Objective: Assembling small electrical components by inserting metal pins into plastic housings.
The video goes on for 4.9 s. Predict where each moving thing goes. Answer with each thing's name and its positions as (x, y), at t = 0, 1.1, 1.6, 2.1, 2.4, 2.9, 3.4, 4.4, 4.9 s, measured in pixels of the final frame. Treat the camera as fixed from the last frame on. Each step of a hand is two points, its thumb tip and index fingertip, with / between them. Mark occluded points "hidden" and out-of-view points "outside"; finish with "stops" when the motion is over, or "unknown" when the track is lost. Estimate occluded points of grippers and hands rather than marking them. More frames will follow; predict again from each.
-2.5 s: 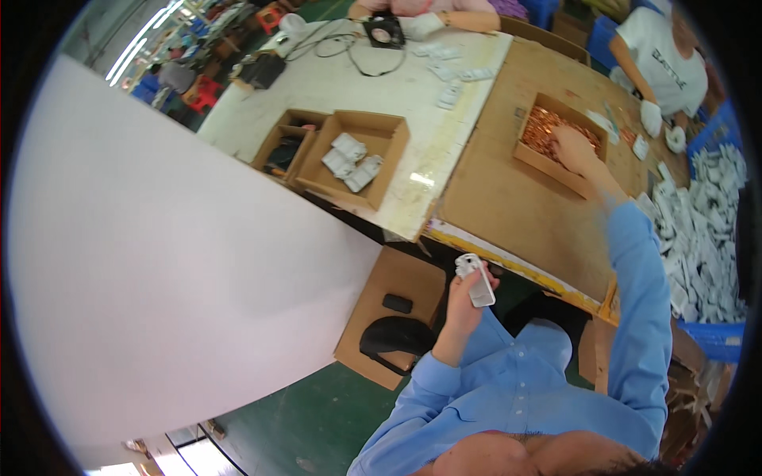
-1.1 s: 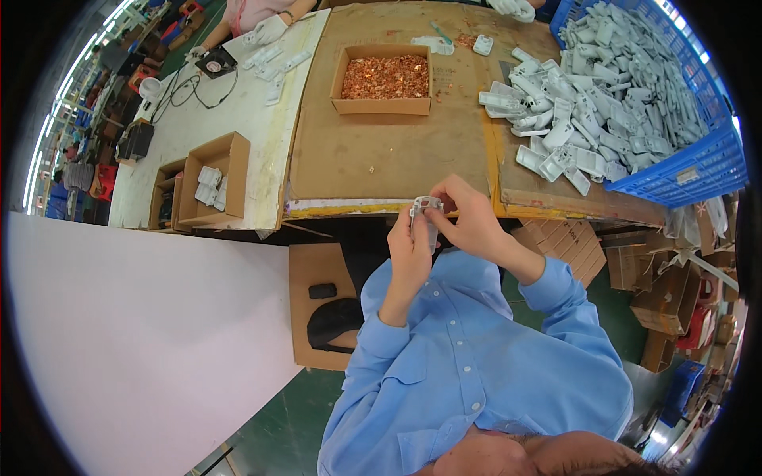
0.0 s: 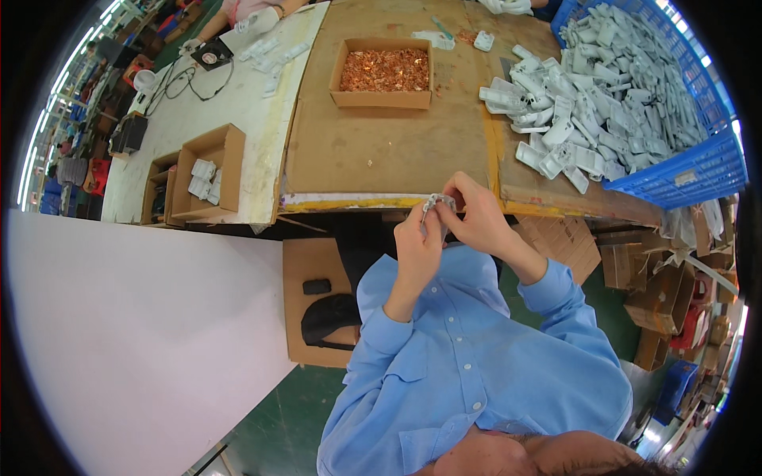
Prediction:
white plastic housing: (436, 212) (415, 207) (278, 104) (283, 78) stops
white plastic housing: (552, 163) (552, 163) (552, 163) (552, 163) (551, 173) (546, 172) (379, 225) (385, 225) (403, 219)
left hand: (433, 208)/(440, 205) (407, 217)/(407, 210) (275, 104)/(270, 112) (316, 130)/(298, 117) (375, 192)/(357, 165) (422, 212)/(422, 197) (354, 219)/(375, 209) (362, 217)/(380, 204) (375, 210)/(397, 194)
right hand: (442, 204)/(451, 196) (424, 196)/(429, 183) (405, 186)/(405, 173) (544, 125)/(541, 115) (553, 184)/(545, 163) (533, 186)/(533, 162) (393, 247)/(376, 225) (387, 220)/(385, 215) (406, 209)/(407, 205)

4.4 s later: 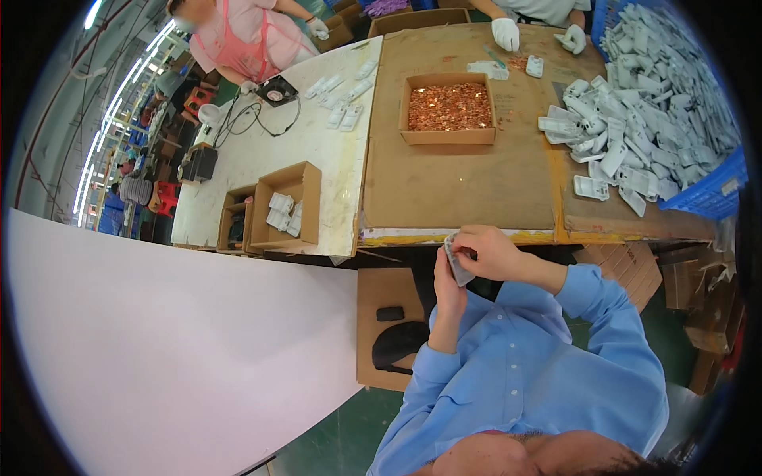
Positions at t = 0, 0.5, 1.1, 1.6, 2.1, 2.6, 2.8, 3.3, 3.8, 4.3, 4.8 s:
white plastic housing: (458, 259) (475, 254) (475, 257) (472, 253) (476, 253) (480, 254) (481, 255) (485, 256) (483, 255) (396, 189) (346, 105)
left hand: (436, 251)/(453, 238) (450, 244)/(469, 229) (456, 255)/(469, 235) (466, 250)/(473, 239) (471, 252)/(474, 241) (479, 251)/(484, 245) (483, 252)/(487, 246) (486, 256)/(489, 247) (484, 257)/(486, 247) (391, 198)/(388, 199) (350, 123)/(332, 120)
right hand: (461, 254)/(459, 249) (478, 244)/(478, 240) (475, 245)/(482, 225) (476, 248)/(484, 235) (481, 246)/(493, 240) (489, 251)/(500, 242) (491, 252)/(501, 243) (496, 253)/(504, 245) (493, 252)/(500, 244) (511, 215)/(514, 196) (589, 209)/(584, 199)

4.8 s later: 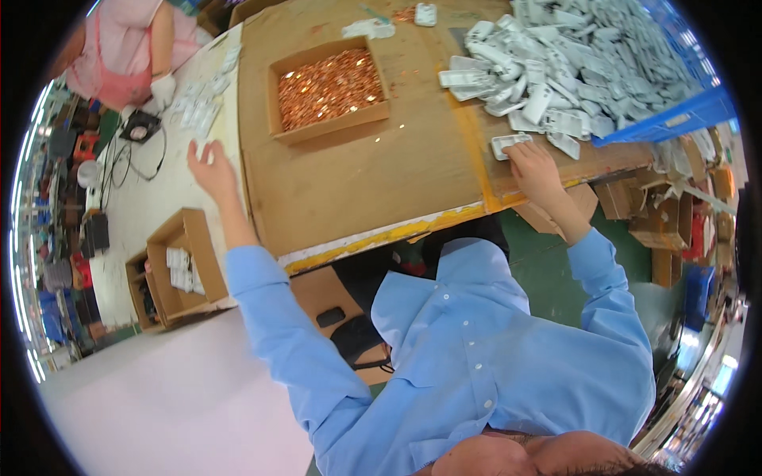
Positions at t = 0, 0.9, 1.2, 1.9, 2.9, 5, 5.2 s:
white plastic housing: (510, 145) (343, 266) (343, 262) (379, 238) (417, 222) (415, 241) (407, 232)
left hand: (216, 142)/(196, 144) (345, 265)/(342, 248) (347, 261)/(346, 245) (378, 238)/(370, 217) (414, 224)/(407, 197) (418, 238)/(420, 226) (409, 233)/(410, 225)
right hand: (515, 163)/(508, 154) (348, 72)/(342, 72) (355, 70)/(350, 71) (404, 140)/(406, 141) (439, 214)/(433, 208) (424, 232)/(430, 218) (418, 221)/(421, 206)

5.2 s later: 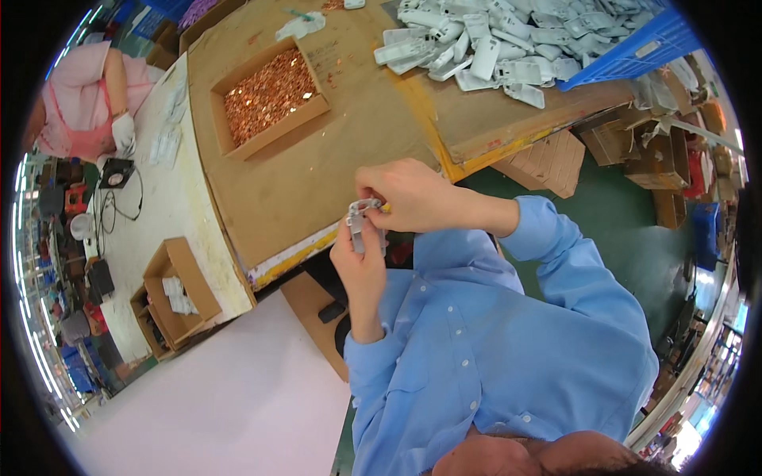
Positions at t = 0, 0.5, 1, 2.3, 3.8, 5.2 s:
white plastic housing: (363, 221) (186, 194) (172, 163) (172, 163) hidden hidden
white plastic housing: (399, 52) (393, 51) (353, 85) (308, 250) (343, 190) (363, 216)
left hand: (368, 221)/(370, 213) (189, 197)/(183, 204) (212, 173)/(214, 173) (327, 255)/(310, 239) (347, 194)/(333, 171) (352, 202)/(361, 192)
right hand: (372, 208)/(372, 193) (408, 62)/(402, 58) (392, 96)/(375, 91) (271, 100)/(270, 99) (358, 166)/(358, 162) (360, 191)/(368, 175)

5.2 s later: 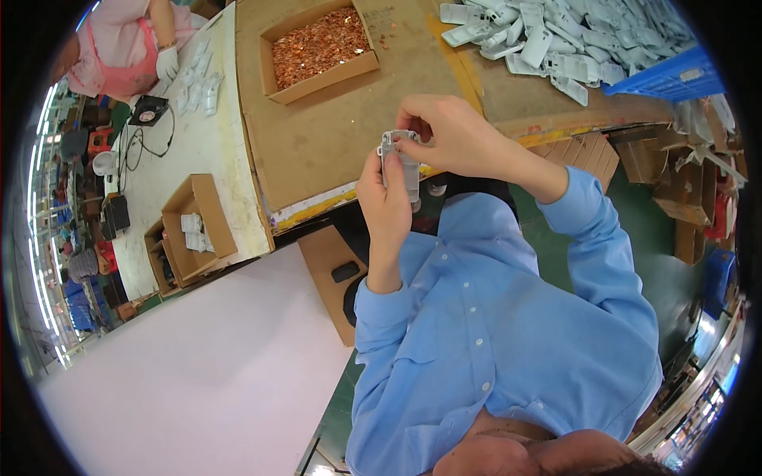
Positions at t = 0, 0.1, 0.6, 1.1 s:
white plastic housing: (402, 164) (402, 163) (406, 163) (418, 169)
left hand: (391, 153)/(401, 146) (390, 152)/(400, 148) (398, 152)/(404, 148) (417, 162)/(420, 152)
right hand: (403, 142)/(412, 129) (403, 141)/(412, 129) (407, 145)/(420, 134) (423, 151)/(432, 139)

